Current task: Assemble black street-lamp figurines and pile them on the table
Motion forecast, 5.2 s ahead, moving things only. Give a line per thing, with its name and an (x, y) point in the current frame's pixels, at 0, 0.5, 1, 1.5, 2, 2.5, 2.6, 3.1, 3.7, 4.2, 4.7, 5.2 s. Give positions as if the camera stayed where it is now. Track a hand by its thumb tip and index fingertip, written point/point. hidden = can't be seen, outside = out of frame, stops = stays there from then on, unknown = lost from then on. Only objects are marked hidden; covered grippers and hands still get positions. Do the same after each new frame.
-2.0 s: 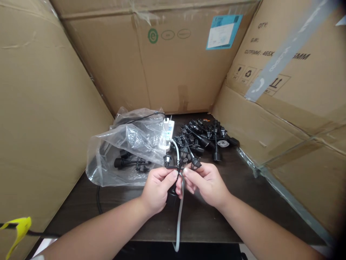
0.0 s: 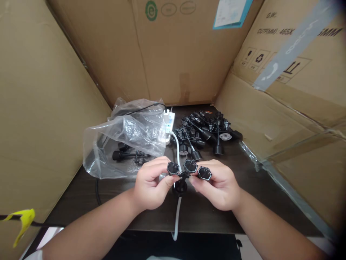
black three-lantern street-lamp figurine: (185, 175) (188, 179) (189, 166) (131, 162) (131, 155) (130, 161) (130, 161) hidden hidden hidden hidden hidden
black three-lantern street-lamp figurine: hidden hidden hidden (192, 144) (190, 144) (193, 142) (195, 141) (171, 155) (177, 166) stops
left hand: (179, 175)/(182, 181) (178, 180)/(181, 186) (183, 173)/(188, 175) (122, 159)/(131, 158) (124, 147)/(128, 143) (113, 147)/(118, 148) (120, 149)/(123, 151) (178, 154)/(178, 154) (181, 173)/(181, 179) (180, 172)/(181, 173) (178, 171)/(177, 174) (177, 171)/(178, 174)
right hand: (192, 177)/(201, 192) (193, 182)/(206, 197) (191, 168)/(194, 181) (193, 150)/(194, 151) (191, 151)/(195, 143) (194, 150)/(195, 142) (194, 148)/(196, 139) (177, 177)/(178, 163) (182, 169)/(184, 175) (182, 168)/(182, 175) (182, 171)/(181, 178) (179, 169)/(181, 178)

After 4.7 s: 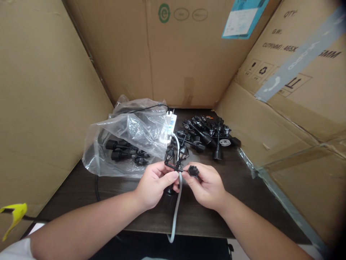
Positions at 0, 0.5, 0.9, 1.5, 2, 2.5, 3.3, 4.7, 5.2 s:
black three-lantern street-lamp figurine: (177, 168) (177, 168) (178, 167) (180, 167) (181, 166) (179, 165) (180, 165) (181, 174) (184, 174)
left hand: (180, 173)/(178, 176) (179, 173)/(179, 176) (177, 173)/(178, 171) (177, 174)/(175, 169) (178, 173)/(176, 172) (181, 172)/(179, 180) (182, 173)/(179, 182) (177, 171)/(175, 179) (177, 175)/(180, 180)
right hand: (184, 173)/(183, 180) (182, 171)/(183, 180) (183, 170)/(181, 175) (181, 179)/(187, 180) (185, 174)/(187, 182) (185, 173)/(184, 183) (185, 171)/(185, 184) (189, 177)/(201, 191) (191, 180)/(195, 191)

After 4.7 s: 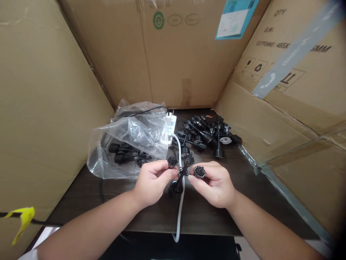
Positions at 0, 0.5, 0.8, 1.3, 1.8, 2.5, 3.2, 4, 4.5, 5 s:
black three-lantern street-lamp figurine: (183, 173) (186, 173) (188, 181) (186, 184) (183, 177) (135, 158) (137, 154) (140, 161) hidden hidden
black three-lantern street-lamp figurine: hidden hidden hidden hidden hidden hidden (195, 138) (201, 142) (177, 159) (179, 173)
left hand: (178, 170)/(177, 179) (179, 174)/(182, 179) (179, 180)/(183, 180) (186, 185)/(187, 185) (184, 180)/(185, 183) (121, 156)/(130, 156) (129, 152)/(137, 150) (132, 154)/(138, 153) (184, 162)/(185, 162) (185, 176)/(187, 177)
right hand: (190, 175)/(202, 189) (192, 178)/(196, 189) (197, 182)/(193, 188) (193, 184)/(191, 193) (189, 181)/(193, 191) (197, 145)/(194, 144) (194, 144)/(191, 147) (202, 142)/(201, 141) (185, 169)/(187, 169) (184, 169)/(186, 175)

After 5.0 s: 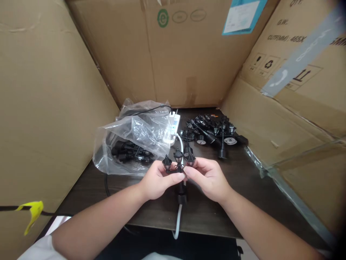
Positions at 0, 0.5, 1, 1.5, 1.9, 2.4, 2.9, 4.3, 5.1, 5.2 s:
black three-lantern street-lamp figurine: (180, 172) (181, 167) (182, 162) (183, 162) (182, 162) (180, 160) (177, 163) (179, 165) (177, 169) (177, 169)
left hand: (185, 176)/(188, 176) (183, 171)/(187, 174) (183, 173)/(182, 169) (185, 172)/(181, 172) (184, 172)/(181, 171) (182, 166)/(181, 168) (186, 169)/(183, 183) (188, 174)/(192, 181) (179, 163)/(182, 173) (181, 165)/(183, 171)
right hand: (184, 169)/(186, 175) (185, 170)/(188, 179) (184, 167)/(184, 170) (186, 170)/(185, 175) (184, 167)/(189, 179) (183, 170)/(186, 150) (193, 163)/(189, 150) (189, 163)/(189, 158) (182, 165)/(187, 176) (182, 165)/(189, 177)

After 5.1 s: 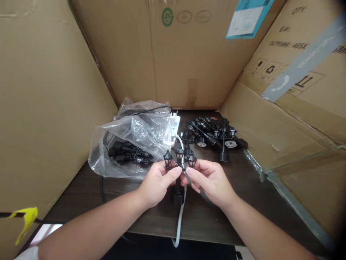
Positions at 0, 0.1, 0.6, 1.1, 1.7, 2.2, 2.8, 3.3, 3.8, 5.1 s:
black three-lantern street-lamp figurine: (179, 173) (179, 173) (179, 170) (182, 171) (187, 176) (187, 172) (139, 158) (143, 152) hidden hidden
black three-lantern street-lamp figurine: hidden hidden hidden hidden (190, 145) (190, 145) (190, 143) (197, 149) (182, 164) (185, 172)
left hand: (182, 167)/(184, 177) (183, 169)/(186, 175) (184, 167)/(185, 172) (186, 171)/(187, 178) (186, 179)/(195, 184) (184, 179)/(191, 184) (132, 160)/(138, 160) (134, 152)/(142, 150) (184, 161)/(187, 156) (187, 172)/(193, 184)
right hand: (186, 169)/(190, 180) (186, 168)/(192, 181) (187, 168)/(189, 180) (187, 170)/(190, 181) (193, 181)/(194, 193) (191, 180)/(191, 186) (188, 155)/(186, 144) (199, 158)/(194, 152) (204, 189)/(193, 171) (195, 167)/(195, 176)

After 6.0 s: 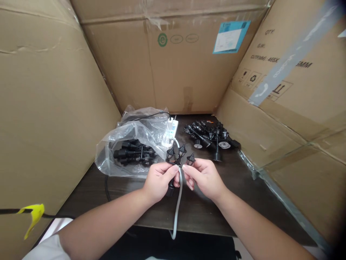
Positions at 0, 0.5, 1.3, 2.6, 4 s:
black three-lantern street-lamp figurine: (177, 165) (175, 171) (177, 165) (185, 174) (185, 173)
left hand: (180, 166)/(178, 182) (178, 163)/(176, 178) (182, 167)/(179, 185) (178, 165)/(180, 170) (179, 172)/(179, 181)
right hand: (182, 165)/(189, 177) (183, 167)/(185, 176) (181, 167)/(184, 176) (188, 164)/(196, 173) (186, 177)/(181, 177)

